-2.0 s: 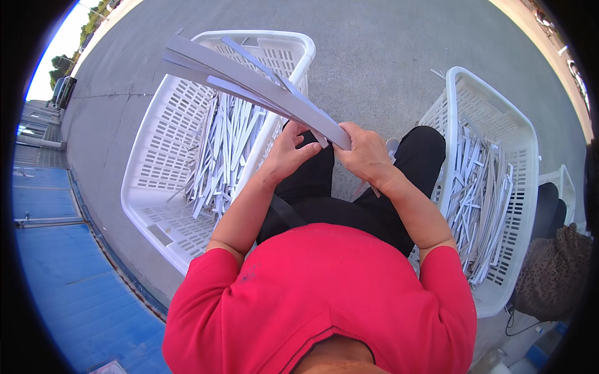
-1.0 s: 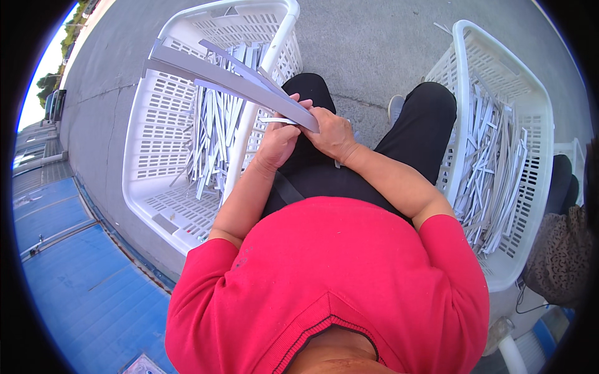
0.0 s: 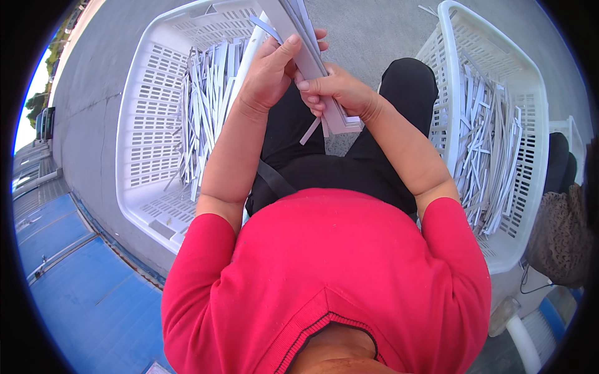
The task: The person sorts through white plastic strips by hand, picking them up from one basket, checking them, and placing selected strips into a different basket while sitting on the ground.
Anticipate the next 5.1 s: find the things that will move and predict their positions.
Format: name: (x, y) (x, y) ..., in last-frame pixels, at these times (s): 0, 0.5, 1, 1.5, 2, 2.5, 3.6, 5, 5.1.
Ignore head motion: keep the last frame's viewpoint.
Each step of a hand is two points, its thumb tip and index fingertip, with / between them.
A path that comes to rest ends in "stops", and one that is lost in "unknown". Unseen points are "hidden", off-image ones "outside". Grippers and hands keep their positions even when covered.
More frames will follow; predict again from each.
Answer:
bundle of white plastic strips: (304, 51) (332, 47) (323, 49) (322, 50) (322, 52) (322, 53) (345, 44) stops
wide white plastic strip: hidden hidden hidden hidden hidden hidden (184, 81) (287, 56) (275, 52)
left hand: (292, 36)/(306, 27) (288, 81)/(298, 76) (325, 110)/(313, 92) (323, 116)/(318, 103) (316, 115)/(315, 103) (314, 113)/(315, 103) (193, 139)/(193, 130) (266, 115)/(265, 94) (256, 114)/(254, 93)
right hand: (302, 85)/(302, 88) (321, 68)/(318, 74) (305, 75)/(310, 81) (310, 74)/(311, 85) (311, 75)/(311, 87) (313, 72)/(310, 85) (329, 72)/(326, 79) (319, 69)/(323, 78) (322, 66)/(326, 76)

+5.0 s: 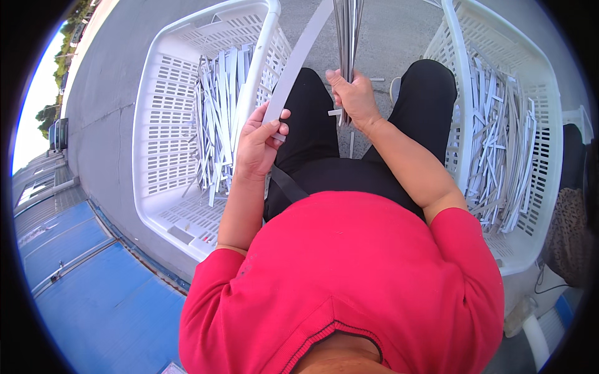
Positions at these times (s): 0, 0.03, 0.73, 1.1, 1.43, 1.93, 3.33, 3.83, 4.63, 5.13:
bundle of white plastic strips: (348, 47) (350, 45) (364, 46) (337, 53) (328, 58) (331, 61) (353, 53) (338, 59) (330, 66) (329, 67)
wide white plastic strip: (295, 61) (282, 58) hidden hidden hidden hidden hidden hidden hidden hidden
narrow white plastic strip: hidden hidden hidden hidden hidden (320, 99) (200, 72) hidden hidden hidden
left hand: (277, 122)/(276, 100) (267, 120)/(264, 100) (223, 152)/(213, 145) (294, 108)/(290, 97) (331, 127)/(323, 113) (318, 122)/(321, 118) (210, 129)/(203, 126) (257, 112)/(254, 103) (327, 125)/(316, 111) (327, 128)/(322, 116)
right hand: (328, 72)/(333, 81) (330, 69)/(335, 79) (340, 69)/(344, 80) (327, 71)/(326, 88) (320, 81)/(321, 93) (322, 85)/(321, 92) (337, 73)/(332, 78) (325, 80)/(318, 87) (317, 91)/(312, 98) (314, 89)/(313, 100)

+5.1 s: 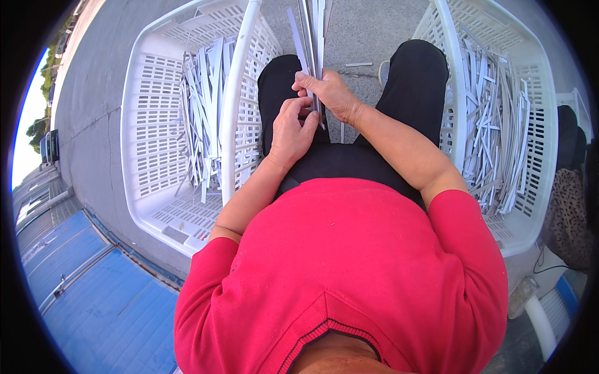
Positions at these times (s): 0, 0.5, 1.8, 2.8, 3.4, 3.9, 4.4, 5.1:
bundle of white plastic strips: (314, 51) (321, 52) (347, 42) (339, 50) (334, 53) stops
long white strip with end tab: hidden (306, 62) (186, 88) hidden hidden hidden hidden hidden
left hand: (316, 114)/(310, 102) (289, 106)/(297, 104) (187, 155)/(191, 151) (265, 227)/(266, 226) (269, 230)/(270, 228) (271, 231)/(272, 229) (273, 236)/(274, 234) (276, 244)/(277, 240)
right hand: (299, 74)/(299, 87) (297, 80)/(296, 85) (322, 61)/(320, 66) (321, 76)/(322, 79) stops

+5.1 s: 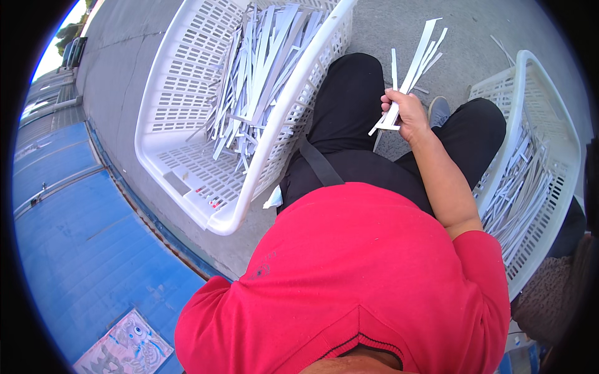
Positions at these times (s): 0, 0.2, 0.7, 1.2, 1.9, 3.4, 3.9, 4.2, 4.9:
bundle of white plastic strips: (412, 75) (412, 76) (402, 65) (387, 73) (356, 62) (370, 66) (366, 65) (390, 70) (405, 78)
pair of wide and thin white strips: hidden hidden hidden hidden hidden (320, 65) (326, 70) (303, 62) hidden
left hand: (275, 225)/(277, 222) (275, 228)/(277, 225) (286, 169)/(291, 152) (366, 111)/(363, 92) (366, 103)/(363, 101) (348, 101)/(352, 94) (354, 104)/(347, 98) (328, 86)/(321, 74) (221, 81)/(213, 75)
right hand: (388, 90)/(386, 93) (388, 89)/(385, 92) (378, 81)/(371, 86) (364, 109)/(359, 106) (350, 126)/(355, 104) (363, 100)/(352, 110) (361, 101)/(352, 111) (375, 88)/(367, 97) (388, 87)/(379, 96)

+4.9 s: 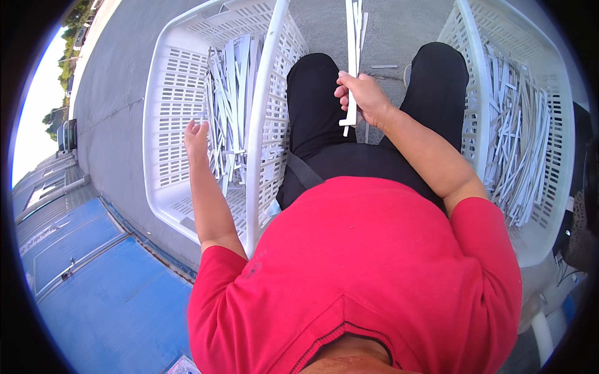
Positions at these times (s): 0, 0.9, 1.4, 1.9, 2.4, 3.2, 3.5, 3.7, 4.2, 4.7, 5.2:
bundle of white plastic strips: (355, 58) (298, 56) (325, 44) (296, 66) (305, 81) (318, 66) (315, 74) (309, 76) (306, 77) (304, 78) (195, 85)
L-shaped white plastic strip: (352, 56) (277, 59) (186, 100) hidden hidden hidden hidden hidden hidden hidden hidden
left hand: (203, 123)/(195, 120) (305, 80)/(307, 79) (195, 116)/(190, 115) (310, 78)/(312, 76) (300, 87)/(303, 86) (310, 89)/(305, 78) (309, 88)/(307, 80) (316, 85)/(314, 76) (316, 91)/(320, 89) (316, 88)/(327, 85) (195, 80)/(202, 76)
right hand: (342, 73)/(340, 84) (321, 84)/(318, 104) (332, 70)/(329, 89) (320, 94)/(324, 109) (323, 91)/(325, 101) (332, 79)/(332, 89) (327, 86)/(323, 98) (325, 92)/(325, 103) (326, 90)/(325, 96) (323, 93)/(323, 102) (327, 94)/(330, 102)

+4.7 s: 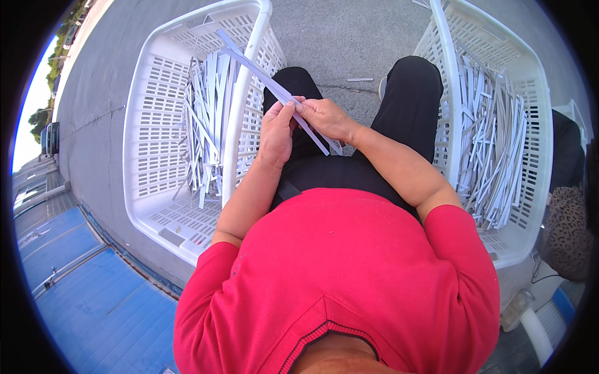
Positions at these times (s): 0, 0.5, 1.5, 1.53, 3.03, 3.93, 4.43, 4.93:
bundle of white plastic strips: (279, 92) (175, 97) hidden hidden hidden hidden hidden hidden
short thin white plastic strip: (340, 150) (340, 150) (340, 150) (340, 150) (340, 150) (342, 149) (342, 148) (353, 92)
left hand: (290, 102)/(300, 99) (176, 92)/(182, 88) (237, 184)/(221, 162) (237, 184)/(221, 162) (239, 176)/(223, 158) (269, 53)/(251, 33) (267, 37)/(253, 17) (270, 43)/(258, 24)
right hand: (296, 107)/(297, 115) (300, 108)/(303, 115) (440, 183)/(461, 171) (441, 184)/(461, 172) (442, 180)/(458, 169) (348, 128)/(351, 122) (339, 158)/(348, 158) (356, 98)/(355, 95)

